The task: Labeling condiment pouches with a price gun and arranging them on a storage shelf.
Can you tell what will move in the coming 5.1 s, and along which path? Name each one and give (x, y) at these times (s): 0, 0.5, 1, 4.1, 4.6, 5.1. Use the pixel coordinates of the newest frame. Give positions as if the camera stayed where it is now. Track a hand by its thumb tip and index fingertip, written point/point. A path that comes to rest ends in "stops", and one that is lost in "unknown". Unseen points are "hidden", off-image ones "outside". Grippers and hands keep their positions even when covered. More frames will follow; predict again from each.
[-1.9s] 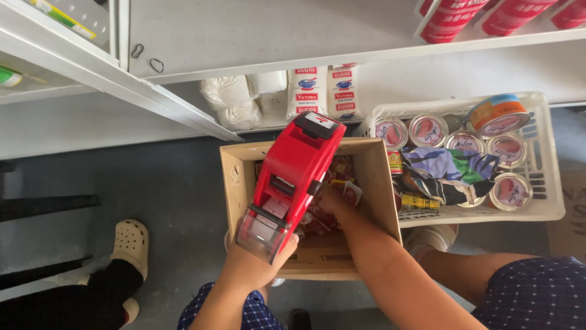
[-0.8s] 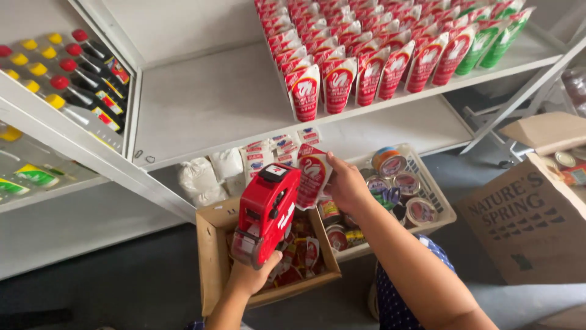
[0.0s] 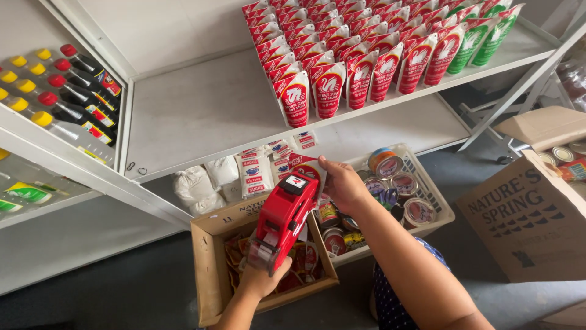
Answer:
red price gun: (285, 218) (286, 221) (257, 221) hidden hidden (230, 246)
red soy sauce pouch: (309, 174) (313, 172) (307, 180) (232, 47) stops
left hand: (290, 256)/(285, 240) (289, 263)/(293, 250) (271, 270)/(272, 253) unknown
right hand: (324, 157)/(313, 169) (328, 152)/(315, 164) (327, 150)/(313, 156) (255, 70)/(261, 67) (250, 81)/(258, 77) (249, 147)/(258, 145)

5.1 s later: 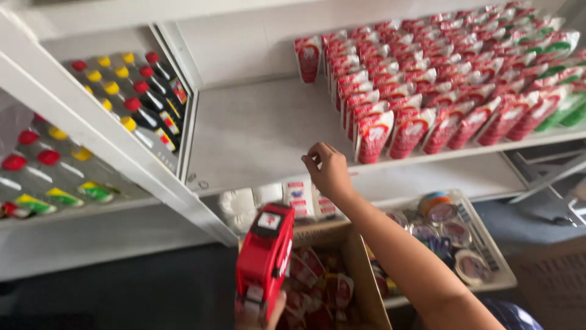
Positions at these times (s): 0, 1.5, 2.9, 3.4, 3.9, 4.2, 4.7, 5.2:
red price gun: (266, 261) (289, 237) (297, 262) (306, 262) (309, 254) (315, 271) (283, 257) (264, 255)
red soy sauce pouch: hidden hidden (343, 228) (344, 227) (347, 223) (361, 210) (358, 209) (318, 153)
left hand: (271, 321)/(263, 312) (290, 273)/(283, 249) (308, 305)/(302, 304) (313, 303)/(311, 298) (316, 304)/(320, 288) (313, 318)/(313, 308) (293, 310)/(293, 299) (287, 300)/(288, 283)
right hand: (303, 158)/(312, 156) (289, 280)/(278, 273) (349, 196)/(336, 204) (352, 197)/(337, 200) (354, 196)/(339, 201) (375, 182)/(358, 187) (370, 183)/(353, 189) (332, 120)/(322, 127)

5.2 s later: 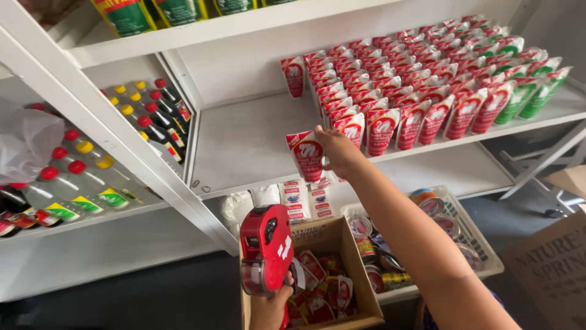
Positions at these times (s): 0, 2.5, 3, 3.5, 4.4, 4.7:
red price gun: (266, 249) hidden hidden hidden (304, 252) (307, 248)
red soy sauce pouch: (307, 156) (296, 91) (299, 85) (294, 81) stops
right hand: (317, 128)/(311, 136) (296, 109)/(306, 104) (300, 108)/(310, 103) (298, 156)/(308, 150) (318, 285)/(319, 276) (303, 288)/(300, 284)

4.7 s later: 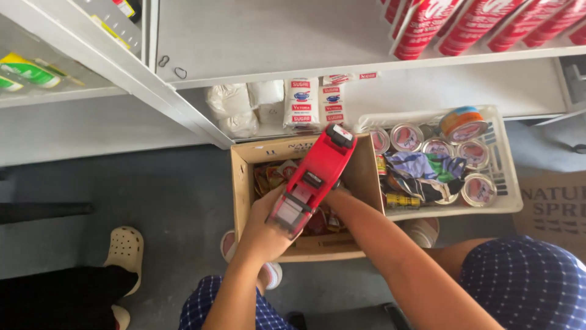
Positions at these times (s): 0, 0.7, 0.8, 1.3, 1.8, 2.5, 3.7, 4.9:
red price gun: (314, 179) (306, 179) (302, 180) (237, 180) (276, 185) (288, 189) (304, 202) (327, 202)
red soy sauce pouch: hidden hidden hidden (340, 163) (350, 182) (366, 167) (363, 162) (367, 151)
left hand: (308, 215)/(304, 195) (302, 219)/(290, 190) (297, 219)/(289, 193) (269, 228)/(262, 219) (294, 234)/(290, 225) (304, 239)/(299, 225) (311, 252)/(308, 235) (320, 253)/(322, 241)
right hand: (294, 201)/(290, 196) (290, 184)/(289, 179) (293, 180)/(292, 175) (366, 175)/(352, 156) (361, 179)/(347, 153) (388, 144)/(367, 150) (397, 137)/(361, 131) (397, 135)/(363, 135)

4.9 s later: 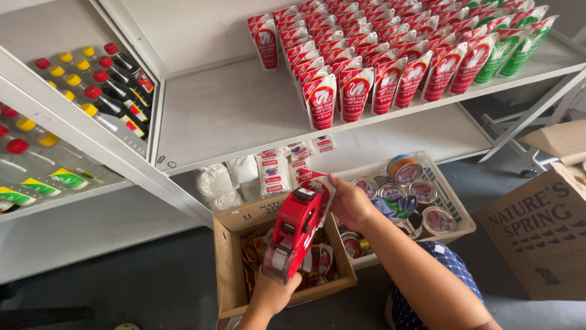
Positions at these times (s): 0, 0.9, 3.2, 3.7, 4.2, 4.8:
red price gun: (295, 231) (255, 229) hidden hidden (256, 236) (263, 231)
red soy sauce pouch: (317, 190) (318, 191) (281, 70) (282, 61) (274, 56) (274, 56)
left hand: (296, 273)/(296, 263) (272, 270)/(273, 255) unknown
right hand: (332, 174)/(313, 179) (329, 158)/(319, 165) (282, 95)/(298, 82) (287, 88)/(296, 80) (286, 134)/(291, 130) (294, 241)/(297, 235)

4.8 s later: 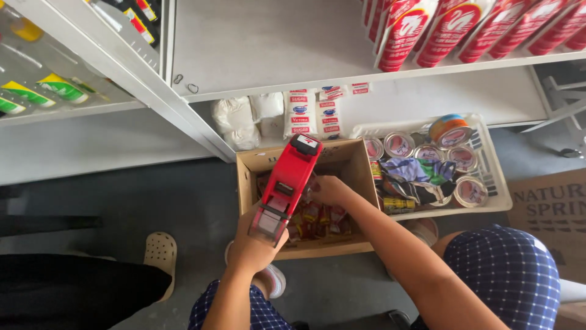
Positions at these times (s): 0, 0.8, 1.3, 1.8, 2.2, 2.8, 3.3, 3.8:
red price gun: (288, 186) (297, 193) (263, 179) (255, 186) (281, 183) (313, 204) (321, 197) (336, 204)
red soy sauce pouch: hidden hidden (298, 188) (359, 185) (352, 183) (368, 174) (368, 173) (382, 159)
left hand: (288, 224)/(283, 214) (293, 216)/(286, 200) (274, 225)/(274, 205) (282, 232)/(277, 202) (298, 230)/(297, 202) (316, 249)/(312, 228) (323, 243)/(325, 232) (327, 252)/(334, 235)
right hand: (308, 193)/(311, 186) (283, 195)/(282, 189) (301, 208)/(300, 191) (368, 164)/(364, 154) (369, 150)/(348, 149) (396, 137)/(353, 141) (394, 138)/(351, 143) (412, 133)/(361, 134)

